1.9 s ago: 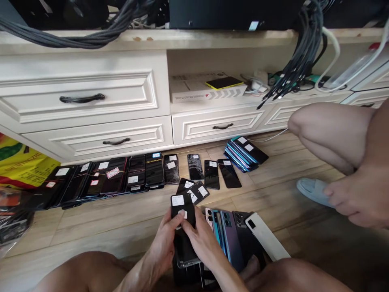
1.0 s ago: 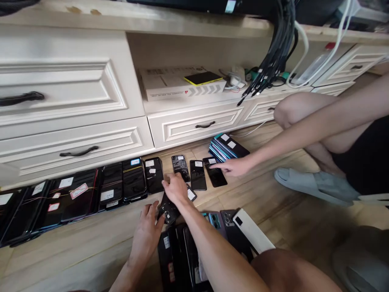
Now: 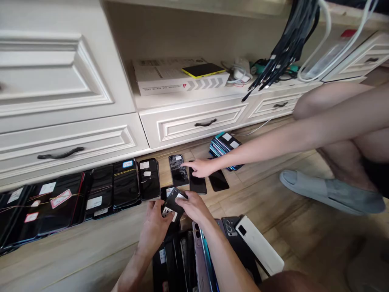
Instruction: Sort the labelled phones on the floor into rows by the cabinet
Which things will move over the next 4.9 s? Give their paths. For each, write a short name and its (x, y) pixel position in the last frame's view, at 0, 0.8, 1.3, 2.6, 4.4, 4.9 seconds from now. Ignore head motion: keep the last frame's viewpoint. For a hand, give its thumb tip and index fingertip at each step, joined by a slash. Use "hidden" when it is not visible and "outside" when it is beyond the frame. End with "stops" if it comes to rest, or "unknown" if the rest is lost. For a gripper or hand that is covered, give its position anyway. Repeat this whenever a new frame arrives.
phone with shattered back: (178, 170) (178, 170) (177, 168) outside hidden hidden
left hand: (170, 210)/(167, 205) (171, 202)/(168, 202) (170, 207)/(169, 195) unknown
right hand: (176, 199)/(176, 197) (173, 184)/(171, 190) (176, 180)/(187, 170) outside unknown

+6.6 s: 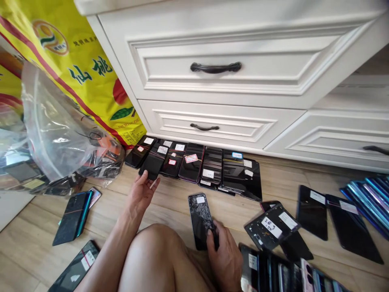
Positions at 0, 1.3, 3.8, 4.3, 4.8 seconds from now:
black phone bundle with red rubber band: (154, 161) (149, 192) (153, 197) stops
glossy black phone bundle with white label: (140, 151) (140, 151) (147, 151) (128, 166) (129, 193)
left hand: (147, 172)/(146, 173) (147, 208)/(141, 204) (148, 160)/(138, 147) (134, 178)/(121, 164) (132, 203)/(120, 192)
right hand: (211, 231)/(213, 220) (208, 234)/(212, 228) unknown

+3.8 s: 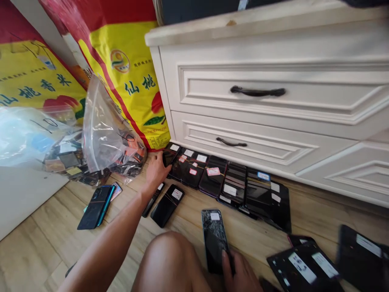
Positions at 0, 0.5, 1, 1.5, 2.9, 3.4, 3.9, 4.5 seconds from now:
phone with shattered back: hidden (214, 238) (215, 235) (258, 222) (258, 222) hidden hidden hidden
glossy black phone bundle with white label: (169, 156) (152, 168) (148, 194) (149, 194) (151, 194) (162, 197) (166, 197) (158, 202)
left hand: (169, 164)/(162, 151) (156, 180)/(146, 165) (149, 204)/(140, 191) (149, 206)/(142, 192) (157, 201)/(147, 189) (164, 214)/(155, 188) (167, 217)/(160, 186) (163, 219)/(151, 195)

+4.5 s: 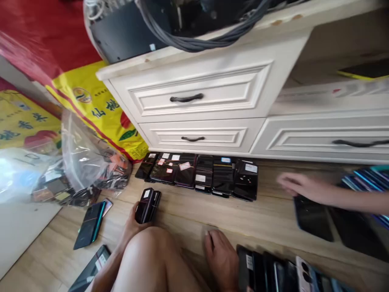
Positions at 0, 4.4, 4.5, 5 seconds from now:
stack of assorted coloured phones: (286, 273) (253, 251) (255, 250) (263, 250)
left hand: (149, 220)/(138, 201) (256, 249)/(229, 218) (257, 253)/(235, 220) unknown
right hand: (208, 233)/(207, 240) (271, 240)/(271, 242) (264, 250)/(273, 239) (272, 250)/(274, 238)

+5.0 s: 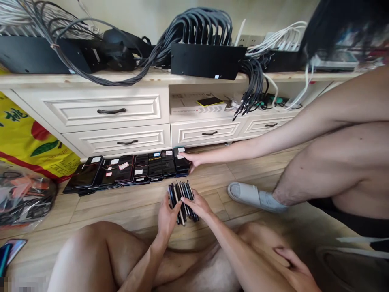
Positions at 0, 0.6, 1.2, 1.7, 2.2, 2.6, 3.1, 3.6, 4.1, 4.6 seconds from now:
right hand: (184, 197)/(187, 192) (186, 196)/(193, 185) (185, 198)/(190, 190) (190, 194)/(192, 192) (189, 196)/(193, 192) (185, 198)/(191, 189) (179, 198)/(191, 185) (190, 200)/(195, 190) (194, 199)/(196, 192) (186, 197)/(186, 195)

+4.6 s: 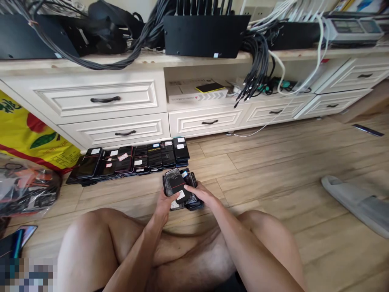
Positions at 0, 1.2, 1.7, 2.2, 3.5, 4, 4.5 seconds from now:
stack of assorted coloured phones: (181, 189) (184, 186) (184, 187) (183, 187) (189, 194) (185, 197) (176, 197)
left hand: (181, 192)/(172, 185) (173, 193)/(171, 190) (177, 193)/(174, 186) (184, 193)/(177, 185) (184, 189)/(187, 190) (180, 190)/(175, 187) (176, 189)/(169, 186)
right hand: (185, 187)/(185, 184) (197, 186)/(203, 179) (192, 188)/(194, 182) (183, 188)/(195, 176) (183, 189)/(198, 180) (187, 190)/(193, 186) (177, 201)/(182, 185)

